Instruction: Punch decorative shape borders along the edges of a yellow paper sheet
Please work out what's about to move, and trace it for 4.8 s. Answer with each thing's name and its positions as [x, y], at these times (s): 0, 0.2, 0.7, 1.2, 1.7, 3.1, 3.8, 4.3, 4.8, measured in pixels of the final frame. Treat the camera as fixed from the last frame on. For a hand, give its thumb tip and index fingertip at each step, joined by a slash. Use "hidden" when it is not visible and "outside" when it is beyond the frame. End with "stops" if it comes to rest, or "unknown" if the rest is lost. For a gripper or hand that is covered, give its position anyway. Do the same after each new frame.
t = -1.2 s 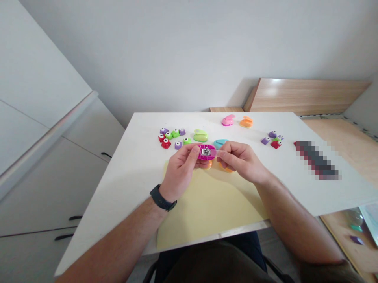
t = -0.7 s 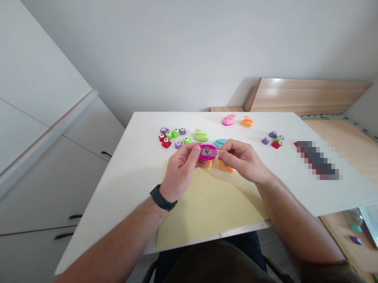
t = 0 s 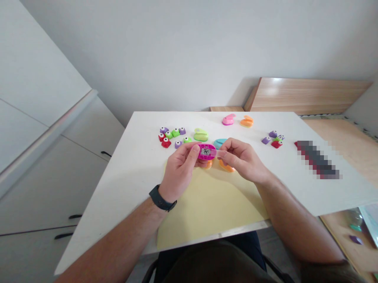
left hand: [200, 148]/[204, 146] [201, 148]/[204, 145] [201, 148]/[204, 142] [201, 148]/[205, 142] [201, 150]/[204, 144] [202, 149]/[207, 145] [203, 149]/[209, 151] stops
right hand: [220, 153]/[223, 157] [220, 153]/[223, 156] [225, 144]/[223, 150] [217, 155]/[218, 151] [220, 152]/[218, 153] [220, 155]/[221, 161] [219, 161]/[226, 171] [223, 151]/[225, 164] [225, 150]/[223, 160]

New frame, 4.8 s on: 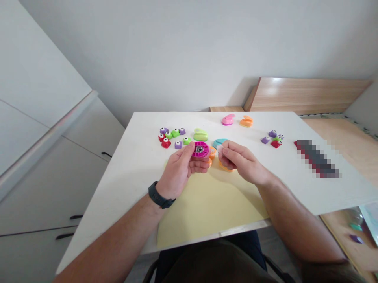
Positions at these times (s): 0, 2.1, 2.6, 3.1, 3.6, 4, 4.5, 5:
pink craft punch with flower mark: [200, 150] [212, 165] [212, 170] [213, 174] [214, 179] [212, 184] stops
pink craft punch: [228, 120] [228, 120] [228, 120] [227, 121] [225, 120] [222, 139] [215, 159] [215, 157]
left hand: [195, 143]/[206, 152] [213, 160]/[214, 156] [217, 176]/[219, 165] [217, 182]/[218, 175] [215, 188]/[221, 177] [222, 182]/[212, 170] [210, 163]/[205, 160] [203, 154]/[200, 157]

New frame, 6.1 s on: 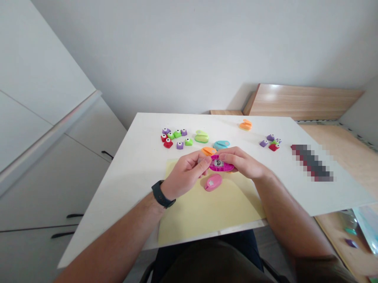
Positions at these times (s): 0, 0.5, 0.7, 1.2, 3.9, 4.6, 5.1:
pink craft punch: [221, 164] [223, 163] [221, 159] [216, 160] [218, 157] [217, 158] [228, 134]
left hand: [212, 159]/[207, 170] [210, 157]/[206, 169] [207, 156]/[207, 165] [211, 157]/[213, 163] [217, 162]/[210, 149] [214, 165]/[210, 145] [208, 158]/[199, 141]
right hand: [218, 156]/[221, 167] [220, 155]/[222, 166] [220, 151]/[224, 164] [219, 149]/[219, 163] [358, 157]/[365, 155] [216, 146]/[217, 155] [228, 131]/[229, 130]

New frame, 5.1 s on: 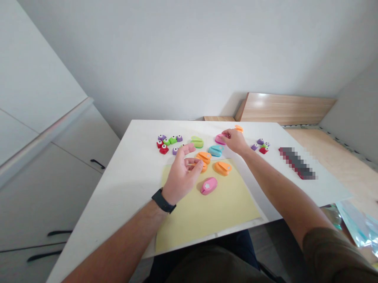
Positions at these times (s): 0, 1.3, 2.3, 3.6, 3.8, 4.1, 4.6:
orange craft punch with yellow base: [239, 129] [239, 129] [224, 134] [212, 156] [213, 155] [214, 155] [216, 152]
left hand: [204, 162]/[195, 147] [205, 162]/[198, 151] [207, 163]/[201, 152] [212, 164]/[210, 161] [210, 162]/[208, 166] [211, 163]/[208, 170] [210, 163]/[211, 167]
right hand: [222, 136]/[223, 135] [222, 138]/[219, 135] [230, 126]/[225, 130] [220, 146]/[214, 148] [221, 145]/[215, 148] [221, 145]/[215, 150] [225, 141]/[217, 147]

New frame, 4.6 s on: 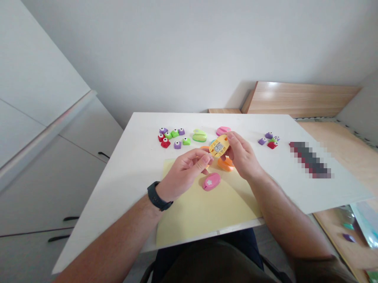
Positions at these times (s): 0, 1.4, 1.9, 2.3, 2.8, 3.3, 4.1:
orange craft punch with yellow base: [219, 146] [206, 150] [202, 149] [199, 147] [196, 145] [189, 148] [185, 144]
blue craft punch: [213, 141] [213, 141] [213, 141] [213, 141] [213, 141] [213, 141] [215, 133]
clear tape strip: [211, 156] [289, 175] hidden hidden hidden hidden hidden
left hand: [212, 159]/[213, 163] [205, 158]/[198, 162] unknown
right hand: [229, 135]/[220, 142] [303, 183]/[306, 180] [377, 208]/outside unknown

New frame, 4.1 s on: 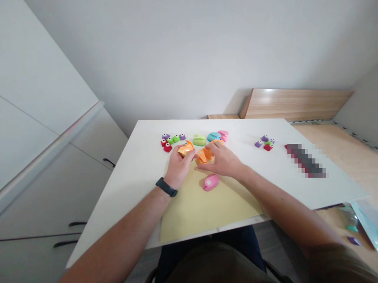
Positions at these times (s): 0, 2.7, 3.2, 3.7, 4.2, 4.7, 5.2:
pink craft punch with flower mark: [211, 182] [211, 182] [211, 182] [210, 168] [207, 144] stops
pink craft punch: [223, 136] [209, 128] stops
orange craft punch with yellow base: [186, 148] hidden hidden [183, 147] [191, 148] [207, 155] [222, 151]
orange craft punch: [208, 153] [199, 138] stops
orange craft punch: [201, 158] [192, 142] stops
blue craft punch: [214, 138] [202, 125] stops
right hand: [201, 164]/[206, 149] [205, 141]/[209, 126] [205, 148]/[205, 135] [208, 173]/[210, 169] [205, 144]/[205, 140] [209, 155]/[208, 153] [225, 141]/[224, 148]

